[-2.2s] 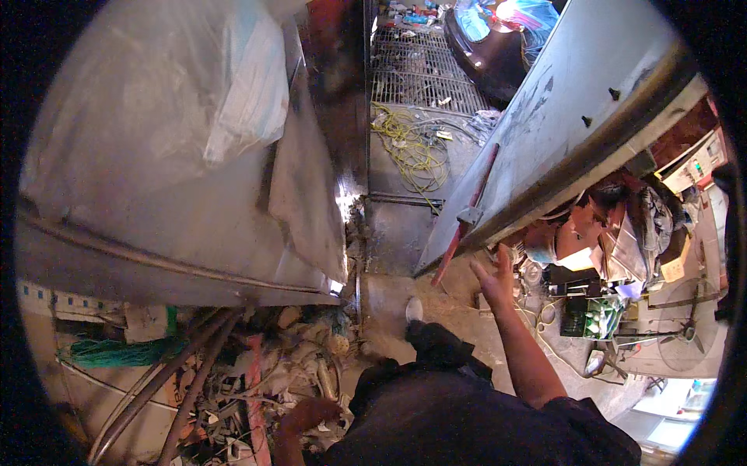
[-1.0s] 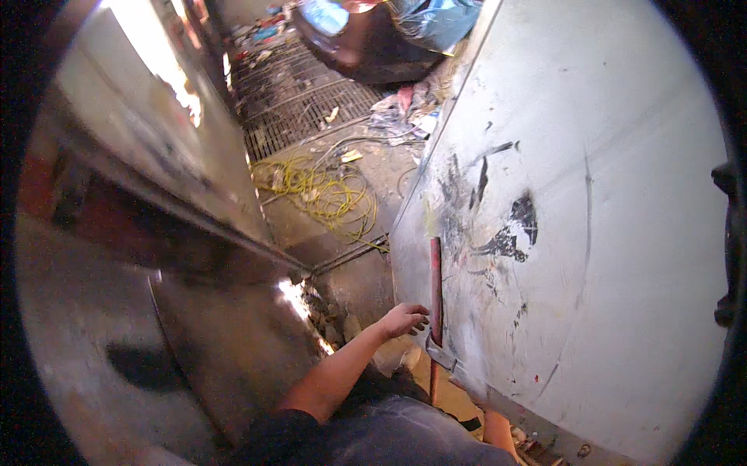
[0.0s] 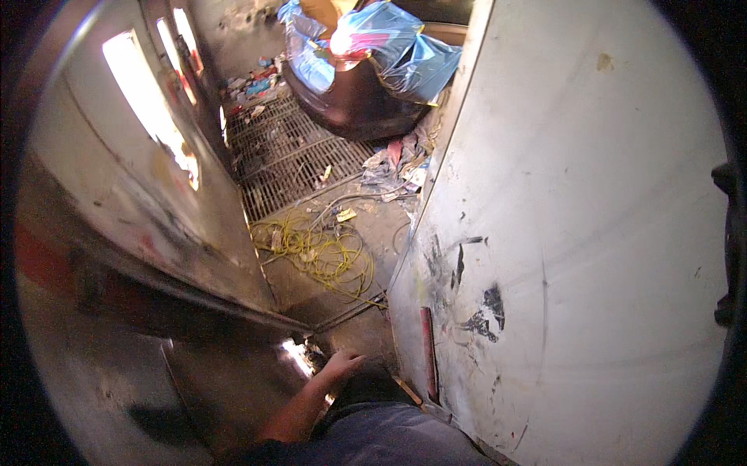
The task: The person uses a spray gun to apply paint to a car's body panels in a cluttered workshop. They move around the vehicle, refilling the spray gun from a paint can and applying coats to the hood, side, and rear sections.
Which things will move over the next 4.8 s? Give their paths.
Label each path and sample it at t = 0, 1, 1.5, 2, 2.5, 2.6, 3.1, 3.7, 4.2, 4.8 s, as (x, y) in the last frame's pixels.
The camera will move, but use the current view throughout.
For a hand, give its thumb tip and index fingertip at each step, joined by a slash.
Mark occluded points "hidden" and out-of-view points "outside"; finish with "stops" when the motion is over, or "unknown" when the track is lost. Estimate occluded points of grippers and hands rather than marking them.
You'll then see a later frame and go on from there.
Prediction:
grey metal door: (549, 268) (556, 304) (532, 367) (477, 383) (451, 365) (480, 343) (443, 350) (439, 345) (428, 345) (343, 390)
red door latch bar: (430, 355) (420, 327) (403, 319) (387, 312) (371, 304) (385, 293) (375, 287) (377, 289) (353, 303) (319, 322)
left hand: (363, 359)/(358, 360) (421, 308)/(422, 315) (396, 311)/(401, 316) (383, 271)/(388, 280) (397, 237)/(398, 250) (410, 222)/(410, 233) (422, 222)/(415, 235) (409, 235)/(411, 246) (373, 248)/(375, 263) (363, 256)/(363, 269)
right hand: (453, 400)/(466, 388) (462, 388)/(474, 393) (458, 418)/(461, 424) (354, 411)/(362, 417) (277, 367)/(290, 378) (296, 359)/(307, 369) (277, 327)/(289, 335) (281, 320)/(289, 331) (278, 315)/(284, 327) (263, 301)/(269, 310)

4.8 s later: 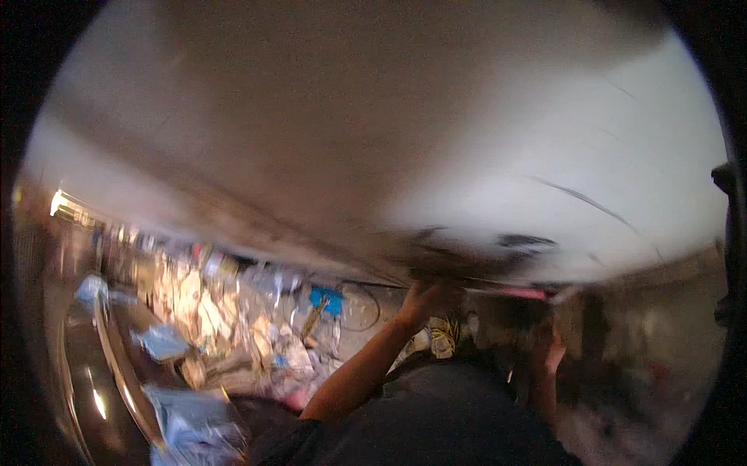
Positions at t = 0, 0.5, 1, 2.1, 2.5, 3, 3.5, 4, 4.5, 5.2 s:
red door latch bar: (502, 290) (544, 262) hidden hidden hidden hidden hidden hidden hidden hidden
air hose: hidden (224, 287) (224, 287) (224, 287) (224, 287) (224, 287) (224, 287) (224, 287) (224, 287) (161, 275)
left hand: (443, 286)/(449, 279) (336, 390)/(350, 392) (320, 414)/(325, 412) (174, 316)/(179, 312) (160, 308)/(164, 310) (144, 296)/(146, 295) (138, 291)/(140, 290) (141, 297)/(144, 298) (153, 288)/(154, 290) (154, 288)/(158, 292)
right hand: (548, 325)/(547, 315) (510, 328)/(511, 321) (380, 304)/(379, 303) (168, 303)/(170, 310) (150, 301)/(151, 304) (138, 278)/(140, 280) (153, 263)/(156, 262) (154, 260)/(157, 260) (170, 269)/(173, 269) (162, 269)/(162, 270)

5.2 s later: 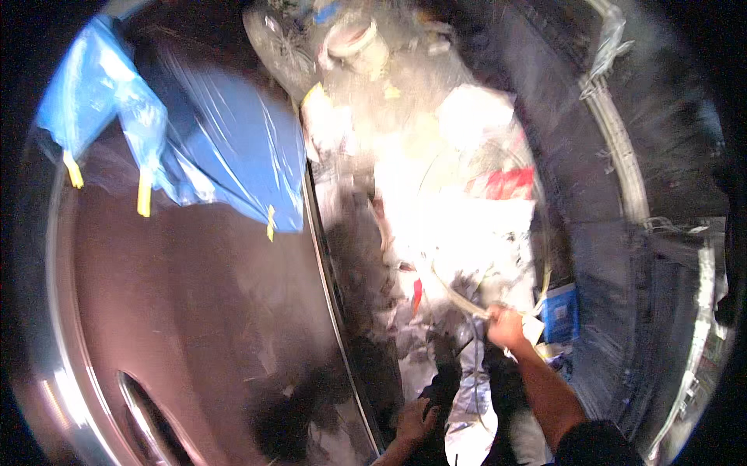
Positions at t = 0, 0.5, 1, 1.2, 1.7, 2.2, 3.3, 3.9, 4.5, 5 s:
air hose: (467, 305) (453, 460) outside outside outside outside hidden hidden outside (322, 442)
left hand: (439, 409)/(430, 399) (355, 382)/(369, 370) (144, 441)/(185, 368) unknown
right hand: (492, 319)/(491, 318) outside/(505, 465) (628, 443)/(630, 425) (668, 416)/(662, 411) (681, 329)/(682, 321) unknown

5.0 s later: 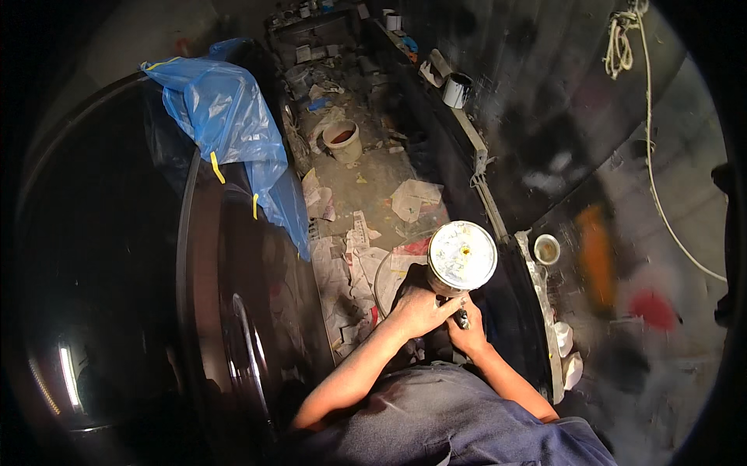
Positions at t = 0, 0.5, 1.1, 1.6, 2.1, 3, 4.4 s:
air hose: (377, 291) (399, 219) (447, 146) (341, 64) (328, 50) (357, 164) (364, 167)
paint spray gun with cup: (456, 273) (461, 194) (463, 71) outside outside (324, 153) (330, 165)
left hand: (462, 298)/(455, 283) (468, 213)/(460, 197) (378, 202)/(367, 203) (353, 159)/(338, 158) (327, 147)/(327, 153) (365, 178)/(364, 184) (386, 180)/(386, 185)
right hand: (446, 314)/(448, 295) (455, 229)/(457, 224) (447, 98)/(446, 99) outside outside (340, 152)/(337, 154) (342, 161)/(338, 160)

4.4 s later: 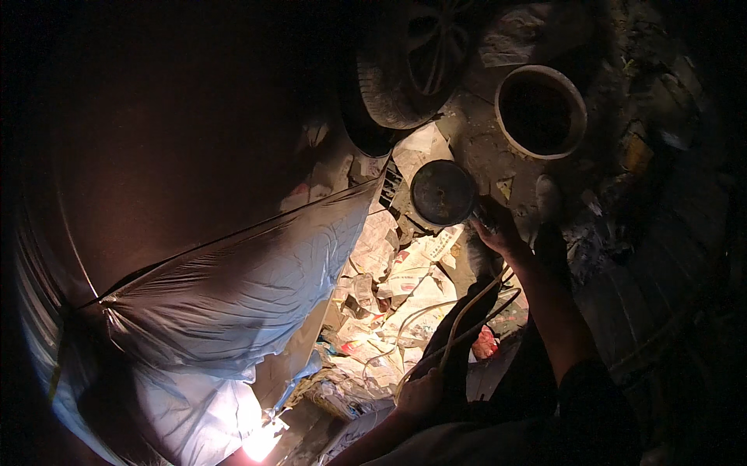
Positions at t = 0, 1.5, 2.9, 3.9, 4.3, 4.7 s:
air hose: (465, 310) (467, 312) (416, 320) (376, 327) (443, 260) (535, 177)
paint spray gun with cup: (449, 198) (439, 226) (409, 277) (384, 292) (483, 94) outside
left hand: (439, 379)/(433, 379) (442, 381)/(435, 379) (408, 369)/(400, 367) (388, 359)/(384, 357) (403, 346)/(397, 342) (450, 328)/(437, 325)
right hand: (473, 215)/(471, 202) (466, 235)/(464, 219) (439, 290)/(432, 270) (420, 315)/(409, 290) (505, 145)/(494, 124) (581, 10)/outside

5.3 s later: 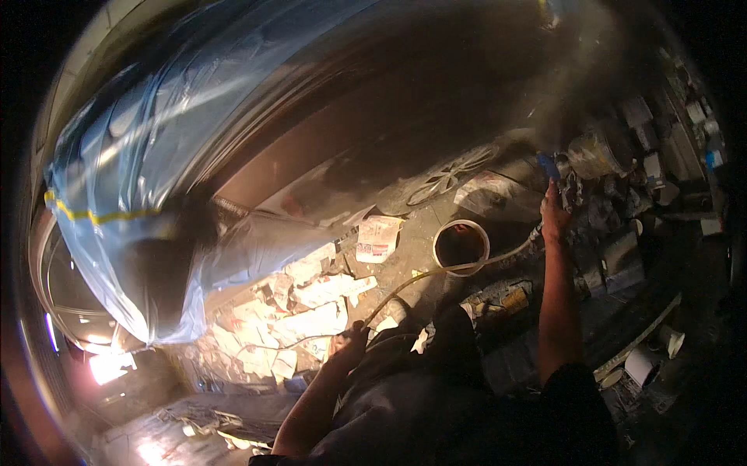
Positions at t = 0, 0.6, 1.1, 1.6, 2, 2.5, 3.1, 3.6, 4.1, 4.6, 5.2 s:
air hose: (434, 273) (364, 317) (332, 327) (357, 309) (408, 290) (454, 277) (426, 287) (354, 319) (323, 331) (337, 315) (433, 276)
paint spray gun with cup: (578, 163) (462, 209) (355, 256) (399, 224) (495, 171) (568, 128) (570, 123) (457, 167) (346, 223) (351, 186) (537, 99)
left hand: (368, 328)/(363, 322) (331, 363)/(329, 360) (316, 371)/(316, 369) (331, 358)/(331, 357) (359, 345)/(355, 344) (387, 344)/(381, 336) (363, 357)/(357, 349) (337, 369)/(333, 366) (324, 375)/(322, 374) (326, 362)/(327, 365) (373, 339)/(369, 339)
right hand: (548, 187)/(549, 181) (438, 243)/(445, 237) (354, 287)/(356, 279) (396, 266)/(402, 252) (475, 217)/(478, 209) (540, 164)/(540, 172) (538, 158)/(535, 178) (431, 221)/(434, 213) (342, 270)/(345, 264) (354, 254)/(360, 247) (518, 161)/(516, 171)

